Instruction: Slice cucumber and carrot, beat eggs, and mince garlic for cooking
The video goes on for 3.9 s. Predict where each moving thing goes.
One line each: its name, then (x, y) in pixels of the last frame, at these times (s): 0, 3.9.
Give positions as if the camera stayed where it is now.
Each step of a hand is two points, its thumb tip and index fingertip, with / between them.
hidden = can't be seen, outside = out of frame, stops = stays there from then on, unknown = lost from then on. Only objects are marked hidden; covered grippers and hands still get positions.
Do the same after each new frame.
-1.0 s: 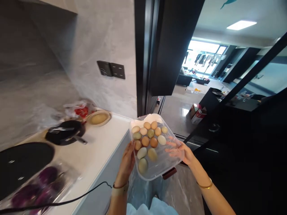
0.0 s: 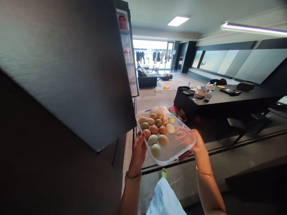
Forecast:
clear plastic egg container: (163, 136) (53, 19)
left hand: (144, 132)/(146, 129) (59, 20)/(44, 12)
right hand: (187, 125)/(177, 123) (59, 19)/(63, 23)

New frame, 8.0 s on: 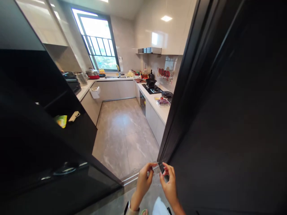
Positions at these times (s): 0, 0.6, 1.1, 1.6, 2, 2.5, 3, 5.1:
left hand: (153, 170)/(157, 168) (141, 114)/(143, 115) (127, 98)/(129, 99) (126, 88)/(127, 89) (121, 81)/(122, 82) (118, 76)/(119, 76) stops
right hand: (163, 174)/(163, 165) (148, 115)/(147, 113) (133, 102)/(132, 101) (131, 93)/(131, 93) (124, 82)/(123, 82) (123, 79)/(124, 80) (122, 76)/(122, 76) (117, 75)/(117, 75)

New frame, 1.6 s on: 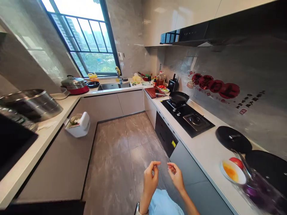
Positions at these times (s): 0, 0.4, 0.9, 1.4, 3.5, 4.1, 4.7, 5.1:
left hand: (156, 165)/(159, 165) (131, 116)/(133, 117) (121, 92)/(123, 93) (120, 83)/(120, 83) (119, 82)/(120, 83) (119, 84)/(119, 84) (121, 82)/(120, 82) (128, 87)/(130, 88)
right hand: (168, 168)/(167, 164) (138, 117)/(136, 116) (131, 98)/(132, 99) (126, 85)/(126, 86) (117, 81)/(118, 82) (121, 81)/(121, 81) (120, 84)/(122, 82) (128, 91)/(129, 90)

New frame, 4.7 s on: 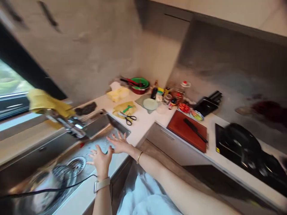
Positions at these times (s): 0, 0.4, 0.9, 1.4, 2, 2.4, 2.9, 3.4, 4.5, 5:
left hand: (110, 146)/(100, 145) (161, 164)/(160, 159) (228, 212)/(223, 208) outside outside outside outside outside unknown
right hand: (109, 152)/(107, 140) (157, 168)/(155, 161) outside outside outside outside outside outside unknown

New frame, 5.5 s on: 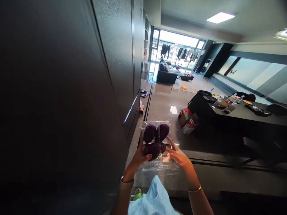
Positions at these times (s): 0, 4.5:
left refrigerator door: (120, 63) (129, 46)
left hand: (152, 153)/(145, 137) (158, 82)/(162, 83)
right hand: (171, 149)/(166, 138) (168, 32)/(169, 22)

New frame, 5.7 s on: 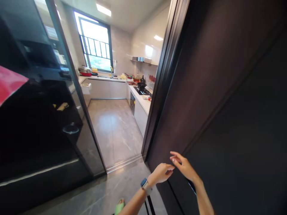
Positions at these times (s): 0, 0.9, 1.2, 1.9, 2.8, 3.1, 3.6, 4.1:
white bowl of cracked eggs: hidden (144, 97) (144, 97) (144, 97) (128, 85) (121, 81) (117, 75) (117, 74)
left hand: (171, 172)/(175, 172) (131, 110)/(132, 112) (128, 104)/(129, 105) (138, 95)/(138, 96) (125, 82)/(126, 84) (119, 79)/(119, 80) (115, 74)/(115, 75) (116, 73)/(116, 74)
right hand: (173, 160)/(169, 153) (132, 110)/(132, 110) (132, 104)/(132, 105) (143, 95)/(144, 96) (128, 84)/(129, 85) (122, 79)/(122, 80) (120, 78)/(121, 79) (122, 76)/(122, 76)

